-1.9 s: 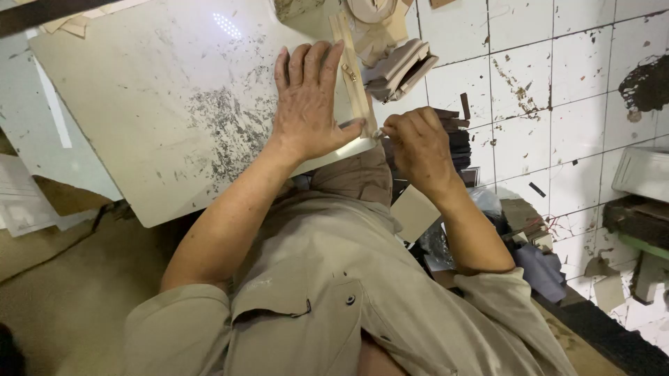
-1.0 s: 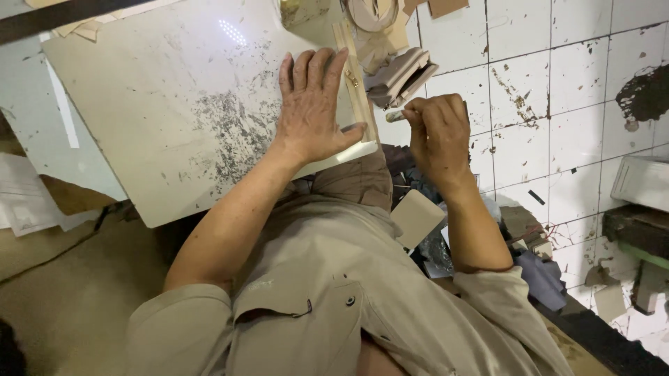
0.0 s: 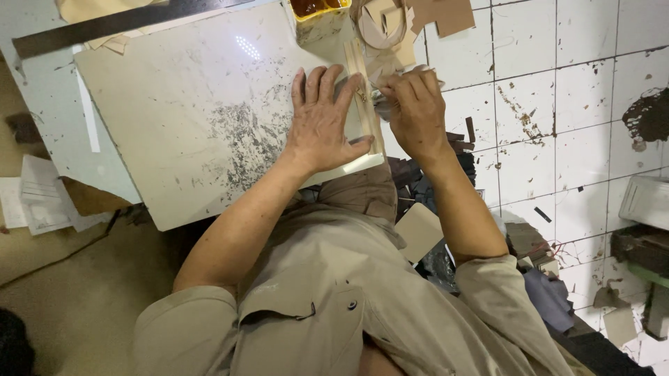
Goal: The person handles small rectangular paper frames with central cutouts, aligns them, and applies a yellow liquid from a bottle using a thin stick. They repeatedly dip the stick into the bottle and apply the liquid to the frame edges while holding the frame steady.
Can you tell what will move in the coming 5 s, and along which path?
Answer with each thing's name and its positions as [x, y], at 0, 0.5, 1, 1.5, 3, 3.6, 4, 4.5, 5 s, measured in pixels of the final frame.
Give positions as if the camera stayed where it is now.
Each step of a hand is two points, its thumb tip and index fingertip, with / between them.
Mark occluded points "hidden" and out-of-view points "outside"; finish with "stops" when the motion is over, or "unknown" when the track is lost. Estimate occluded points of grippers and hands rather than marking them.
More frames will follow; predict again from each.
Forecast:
beige zipper strip: [363, 96] [362, 97] [363, 98] [362, 99] [366, 111] [211, 51] [110, 21] [49, 52] [93, 78]
thin white glue applicator stick: [382, 94] [381, 108] [389, 140] [400, 159] [423, 100] [365, 112] [297, 116] [288, 113] [288, 111]
left hand: [373, 143]/[358, 78] [374, 139]/[362, 80] [374, 139]/[362, 78] [375, 141]/[359, 79] [354, 76]/[353, 59] [204, 64]/[172, 26] [91, 20]/outside [8, 38]/outside [30, 84]/[6, 78]
right hand: [388, 85]/[385, 84] [385, 102]/[387, 103] [395, 133]/[394, 136] [410, 157]/[406, 156] [441, 96]/[438, 93] [381, 110]/[376, 105] [312, 117]/[308, 109] [303, 114]/[299, 105] [303, 113]/[300, 105]

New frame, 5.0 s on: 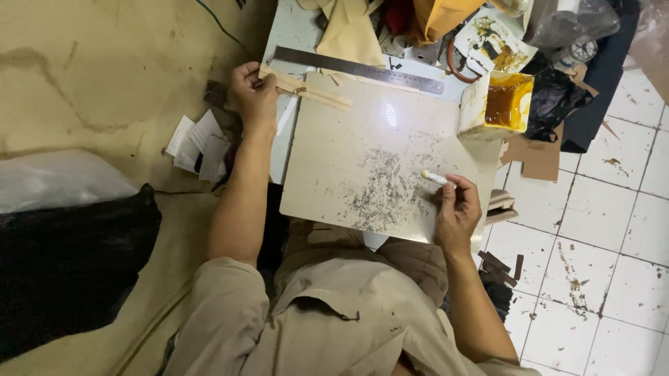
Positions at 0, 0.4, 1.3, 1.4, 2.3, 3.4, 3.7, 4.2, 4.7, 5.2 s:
beige zipper strip: [305, 90] [305, 89] [388, 36] [412, 41] [412, 66] stops
thin white glue applicator stick: [437, 178] [437, 176] [438, 177] [438, 176] [437, 178] [430, 108] [439, 80] hidden hidden hidden
left hand: [269, 75]/[258, 66] [269, 75]/[256, 64] [376, 28]/[368, 3] [394, 21]/[383, 1] [351, 26]/[329, 6] [326, 105]/[321, 113] [327, 120]/[320, 133] [333, 125]/[323, 135] [333, 125]/[324, 132] [328, 116]/[320, 130]
right hand: [450, 185]/[448, 178] [448, 185]/[448, 179] [449, 186]/[446, 179] [449, 186]/[447, 180] [449, 187]/[446, 179] [430, 132]/[427, 117] [421, 113]/[429, 89] [415, 60]/[441, 39] [412, 53]/[436, 39] [415, 123]/[410, 141]

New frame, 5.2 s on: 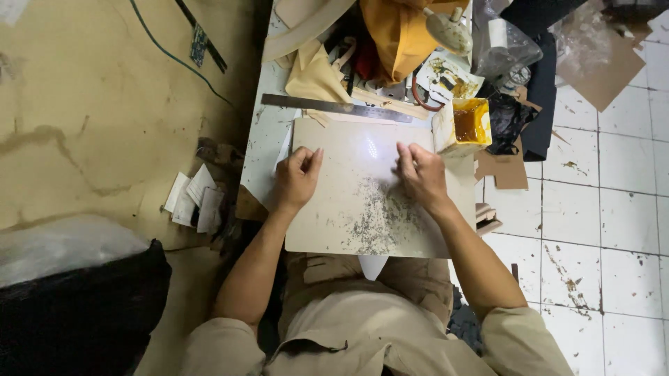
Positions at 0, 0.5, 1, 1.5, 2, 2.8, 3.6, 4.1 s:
glue-stained white paper sheet: [450, 79] [450, 79] [450, 79] [450, 79] [491, 72] [472, 118] [473, 125] [473, 125]
left hand: [321, 151]/[315, 164] [335, 149]/[336, 157] [400, 237]/[407, 198] [394, 217]/[386, 221] [395, 215]/[387, 219] [393, 218]/[387, 222] [354, 207]/[358, 207] [278, 227]/[281, 225]

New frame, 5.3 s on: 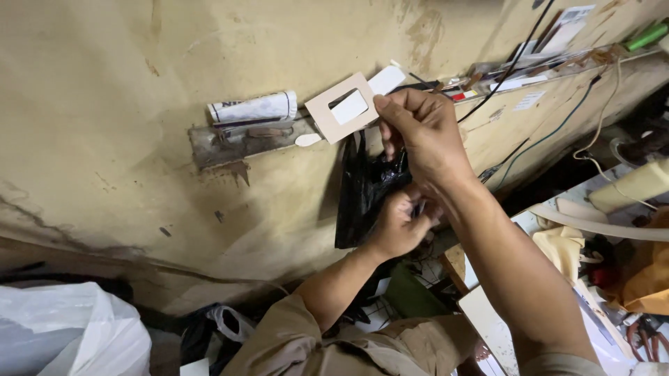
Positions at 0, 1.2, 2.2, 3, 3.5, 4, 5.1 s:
beige rectangular frame with central cutout: [344, 108] [351, 100] [640, 367] outside outside outside outside
left hand: [437, 205]/[438, 206] [330, 137]/[312, 125] [633, 337]/[635, 333] [649, 371]/[638, 362] [634, 368]/[625, 358] outside/[641, 370] outside
right hand: [372, 99]/[375, 116] [389, 90]/[385, 107] outside outside outside outside outside

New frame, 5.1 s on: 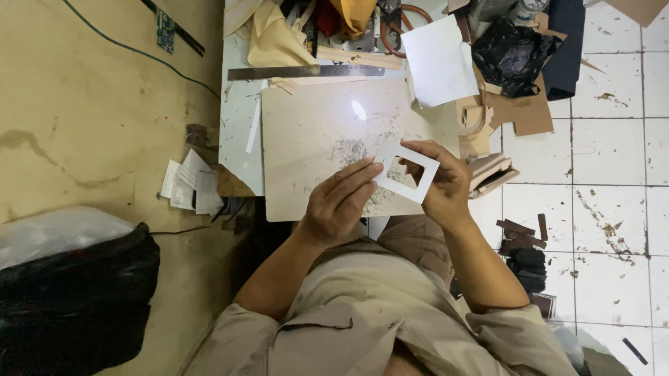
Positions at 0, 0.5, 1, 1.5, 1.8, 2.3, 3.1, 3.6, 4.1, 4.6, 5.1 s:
beige rectangular frame with central cutout: [406, 172] [403, 164] [401, 162] [401, 165] [401, 163] [396, 162] [398, 158] [392, 161] [393, 164] [395, 161] [396, 154]
left hand: [375, 186]/[378, 182] [373, 180]/[378, 178] [373, 172]/[377, 170] [374, 168]/[386, 165] [375, 169]/[380, 161] [380, 148]/[389, 149] [378, 145]/[390, 147] [401, 153]/[403, 147] [396, 155]/[400, 156] [373, 150]/[379, 151] [383, 147]/[388, 151]
right hand: [404, 160]/[403, 145] [414, 158]/[413, 142] [416, 158]/[416, 145] [417, 158]/[414, 151] [413, 160]/[413, 155] [416, 154]/[415, 161] [414, 152]/[414, 162] [409, 154]/[410, 166] [411, 155]/[410, 167] [411, 155]/[413, 167] [411, 147]/[409, 160]

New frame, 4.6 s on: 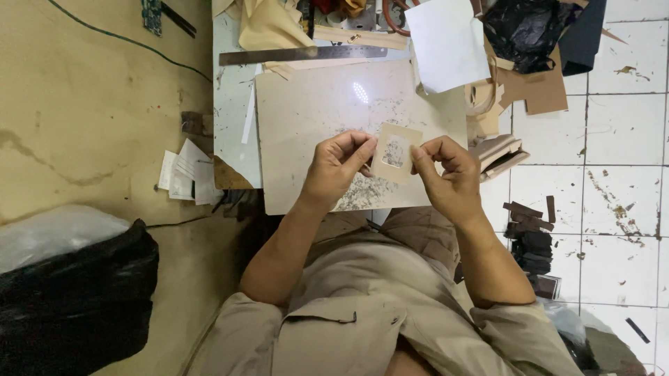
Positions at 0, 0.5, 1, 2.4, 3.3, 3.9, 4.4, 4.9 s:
beige rectangular frame with central cutout: [395, 154] [397, 145] [396, 140] [407, 141] [373, 141] [357, 150] [332, 158] [326, 162]
left hand: [372, 142]/[378, 142] [383, 138]/[388, 142] [382, 134]/[386, 135] [377, 153]/[384, 143] [363, 150]/[353, 134] [346, 154]/[343, 151] [316, 149]/[321, 152] [317, 157]/[320, 159]
right hand: [413, 147]/[415, 159] [413, 138]/[411, 151] [414, 130]/[411, 144] [412, 139]/[410, 138] [381, 148]/[387, 150] [366, 144]/[371, 152] [345, 143]/[345, 148] [324, 148]/[332, 152]

